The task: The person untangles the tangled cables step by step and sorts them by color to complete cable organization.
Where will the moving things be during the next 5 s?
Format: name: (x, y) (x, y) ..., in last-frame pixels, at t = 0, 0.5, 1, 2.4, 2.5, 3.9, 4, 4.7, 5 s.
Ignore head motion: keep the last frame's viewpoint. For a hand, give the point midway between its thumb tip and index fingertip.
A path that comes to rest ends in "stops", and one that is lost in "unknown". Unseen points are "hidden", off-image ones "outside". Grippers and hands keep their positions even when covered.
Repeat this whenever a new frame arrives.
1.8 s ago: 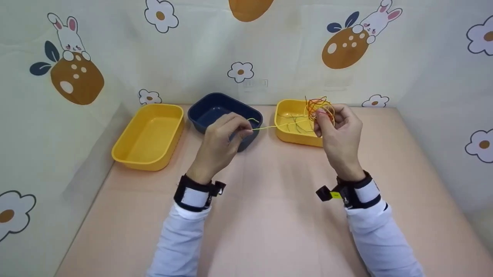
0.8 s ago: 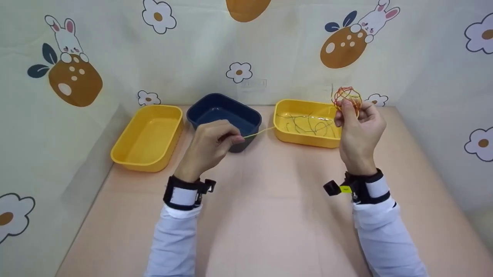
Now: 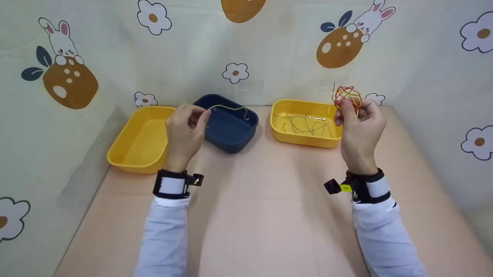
tangled cable bundle: (347, 98) (337, 101) (329, 103) (292, 124) (292, 123) (288, 125) (288, 125) (296, 121) (301, 118)
yellow cable: (220, 106) (219, 110) (234, 124) (221, 114) stops
left hand: (205, 115) (212, 115) (230, 124) (277, 131) (276, 130) (261, 119) (261, 118) (249, 118) (255, 116)
right hand: (341, 103) (332, 105) (324, 108) (290, 127) (290, 127) (290, 125) (290, 125) (297, 121) (303, 118)

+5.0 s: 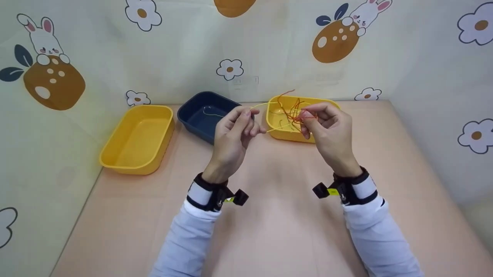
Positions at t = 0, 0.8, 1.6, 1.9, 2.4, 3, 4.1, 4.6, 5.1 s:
tangled cable bundle: (298, 115) (308, 109) (302, 112) (300, 118) (305, 115) (319, 105) (316, 107) (305, 111) (295, 121)
yellow cable: (260, 105) (269, 117) (265, 116) (262, 116) (258, 114) (235, 109) (221, 111) (207, 122) (207, 122)
left hand: (250, 114) (237, 109) (231, 108) (224, 106) (221, 105) (210, 103) (214, 113) (252, 117) (289, 133)
right hand: (300, 115) (308, 110) (305, 115) (302, 123) (305, 121) (320, 106) (316, 109) (306, 115) (295, 123)

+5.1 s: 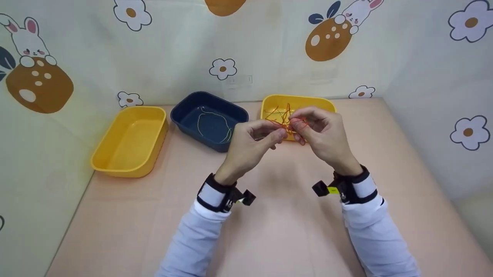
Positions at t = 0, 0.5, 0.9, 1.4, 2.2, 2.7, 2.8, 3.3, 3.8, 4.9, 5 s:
tangled cable bundle: (289, 122) (291, 121) (307, 109) (320, 102) (327, 104) (322, 106) (319, 107) (310, 114) (310, 115) (289, 135) (291, 136)
yellow cable: hidden (283, 131) (284, 126) (288, 127) (284, 119) (279, 115) (276, 115) (267, 113) (294, 134) (282, 133) (284, 135)
left hand: (282, 133) (276, 135) (267, 133) (264, 138) (251, 129) (241, 121) (239, 120) (231, 113) (254, 151) (281, 142) (279, 139)
right hand: (289, 124) (291, 122) (305, 110) (316, 102) (319, 101) (313, 104) (310, 106) (303, 113) (303, 111) (282, 130) (283, 131)

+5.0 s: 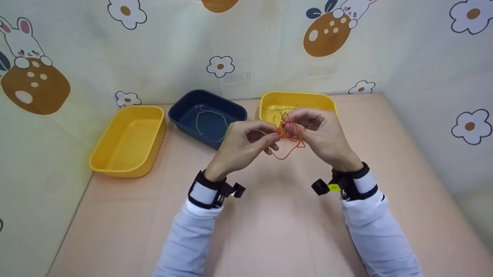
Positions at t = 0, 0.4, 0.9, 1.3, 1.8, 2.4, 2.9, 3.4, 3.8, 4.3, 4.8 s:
tangled cable bundle: (289, 133) (288, 139) (290, 144) (296, 140) (301, 134) (325, 117) (327, 114) (325, 112) (319, 114) (315, 116) (312, 117)
yellow cable: (282, 132) (279, 174) (280, 135) (288, 132) (279, 134) (277, 117) (229, 111) (197, 100) (196, 113) (204, 118) (208, 113)
left hand: (277, 137) (275, 131) (269, 133) (261, 124) (260, 124) (241, 125) (220, 116) (195, 105) (191, 110) (201, 118) (200, 121)
right hand: (281, 128) (277, 135) (279, 143) (285, 138) (291, 135) (315, 120) (321, 118) (321, 117) (318, 119) (313, 118) (309, 119)

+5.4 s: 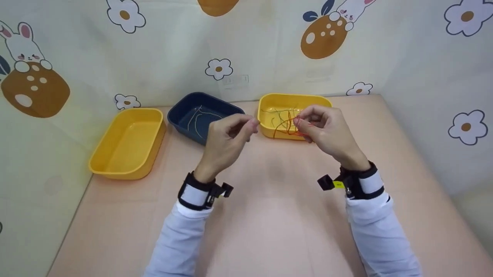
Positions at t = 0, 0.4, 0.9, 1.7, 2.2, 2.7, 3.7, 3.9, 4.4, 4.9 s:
tangled cable bundle: (293, 125) (287, 132) (291, 144) (303, 141) (302, 151) (310, 143) (304, 124) (304, 126) (305, 125) (301, 126)
red cable: hidden hidden (269, 130) (264, 128) (262, 129) (257, 124) (108, 95) (105, 115) (124, 136) (122, 145)
left hand: (254, 125) (270, 137) (252, 129) (232, 125) (223, 119) (212, 117) (100, 115) (97, 128) (116, 141) (196, 121)
right hand: (293, 125) (286, 130) (286, 140) (297, 139) (299, 150) (305, 142) (304, 125) (303, 126) (304, 124) (300, 126)

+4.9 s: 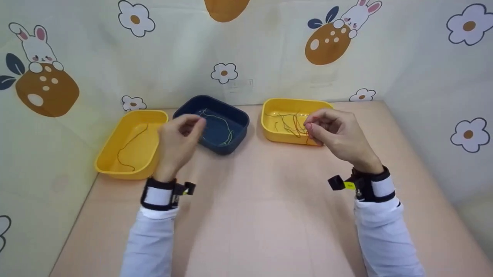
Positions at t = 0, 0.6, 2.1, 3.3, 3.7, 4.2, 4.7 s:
tangled cable bundle: (304, 130) (299, 145) (325, 129) (321, 127) (316, 131) stops
red cable: hidden hidden (279, 128) (236, 114) (159, 108) (125, 124) (132, 134)
left hand: (201, 123) (278, 137) (246, 131) (210, 119) (152, 113) (115, 127) (122, 135)
right hand: (304, 130) (291, 143) (316, 122) (314, 121) (308, 126) stops

